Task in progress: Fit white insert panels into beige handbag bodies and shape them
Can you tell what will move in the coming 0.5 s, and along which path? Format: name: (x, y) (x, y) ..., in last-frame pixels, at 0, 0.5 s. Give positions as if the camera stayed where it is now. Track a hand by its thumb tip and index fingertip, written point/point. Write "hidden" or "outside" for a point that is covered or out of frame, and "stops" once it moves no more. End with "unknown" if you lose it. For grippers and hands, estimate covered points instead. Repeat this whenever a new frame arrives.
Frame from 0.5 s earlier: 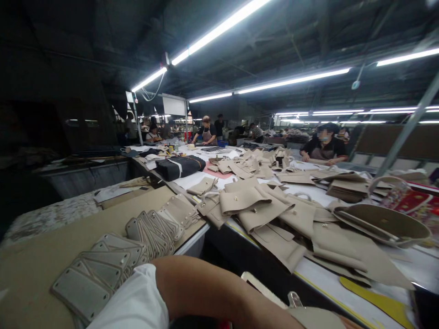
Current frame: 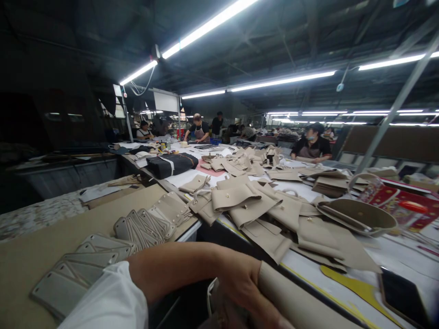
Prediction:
beige handbag body: (295, 302) (250, 284)
left hand: outside (260, 241)/(241, 240)

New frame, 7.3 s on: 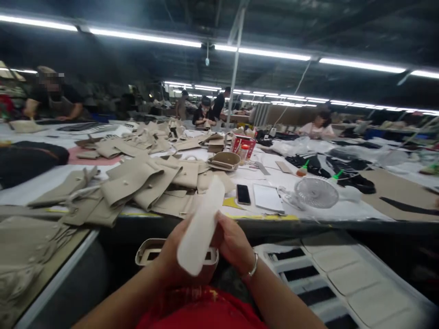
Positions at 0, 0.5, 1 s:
white insert panel: (202, 226) (156, 207) (176, 219)
left hand: (198, 239)/(197, 222) (147, 226)/(153, 212) (146, 241)/(153, 234)
right hand: (225, 212)/(212, 214) (189, 229)/(187, 194) (201, 239)/(198, 211)

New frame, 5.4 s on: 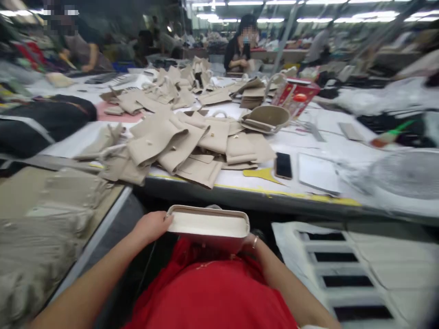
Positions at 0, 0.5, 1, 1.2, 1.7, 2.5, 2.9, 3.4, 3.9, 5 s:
beige handbag body: (208, 243) (206, 239) (206, 240) (204, 242) (205, 239) (208, 242) (208, 243) (200, 233) (216, 246) (204, 239)
white insert panel: (208, 224) (205, 226) (207, 226) (205, 227) (207, 225) (209, 227) (209, 228) (206, 221) (224, 229) (202, 224)
left hand: (172, 217)/(167, 224) (169, 218)/(166, 225) (171, 216)/(168, 224) (171, 216)/(169, 223) (169, 211)/(169, 223) (174, 216)/(170, 222) (172, 213)/(170, 221) (163, 210)/(165, 210) (200, 229)/(199, 221) (227, 255)/(232, 233)
right hand: (223, 228)/(221, 231) (249, 230)/(252, 236) (250, 233)/(251, 240) (248, 233)/(250, 242) (240, 228)/(246, 242) (248, 238)/(248, 242) (248, 238)/(247, 240) unknown

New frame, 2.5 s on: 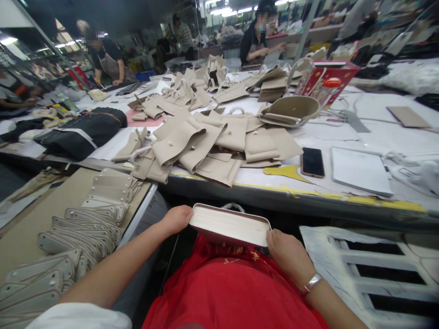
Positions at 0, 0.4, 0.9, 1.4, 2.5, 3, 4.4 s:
beige handbag body: (228, 240) (229, 241) (221, 231) (237, 245) (225, 237) (227, 238) (233, 241)
white insert panel: (229, 226) (229, 227) (226, 220) (245, 229) (222, 222) (228, 224) (233, 230)
left hand: (195, 213)/(191, 219) (193, 210)/(191, 218) (186, 207)/(187, 207) (221, 227)/(220, 219) (250, 255)/(253, 232) (193, 209)/(188, 216) (234, 219)/(239, 220)

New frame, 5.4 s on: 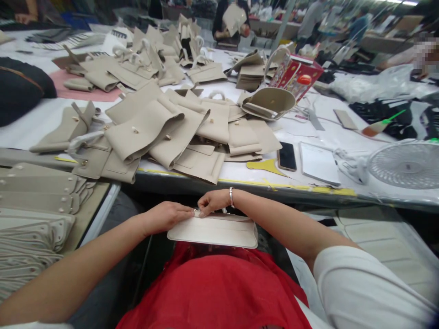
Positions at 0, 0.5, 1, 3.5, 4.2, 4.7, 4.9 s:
beige handbag body: (213, 243) (219, 248) (219, 254) (195, 218) (214, 242) (221, 256) (205, 229)
white insert panel: (213, 232) (219, 233) (219, 238) (199, 219) (213, 227) (224, 240) (209, 224)
left hand: (182, 219)/(196, 216) (188, 229)/(198, 220) (221, 252)/(224, 248) (194, 238)/(192, 234) (176, 231)/(179, 234) (176, 239)/(180, 225) (200, 240)/(205, 214)
right hand: (199, 218)/(206, 212) (216, 218)/(219, 216) (248, 259)/(245, 258) unknown

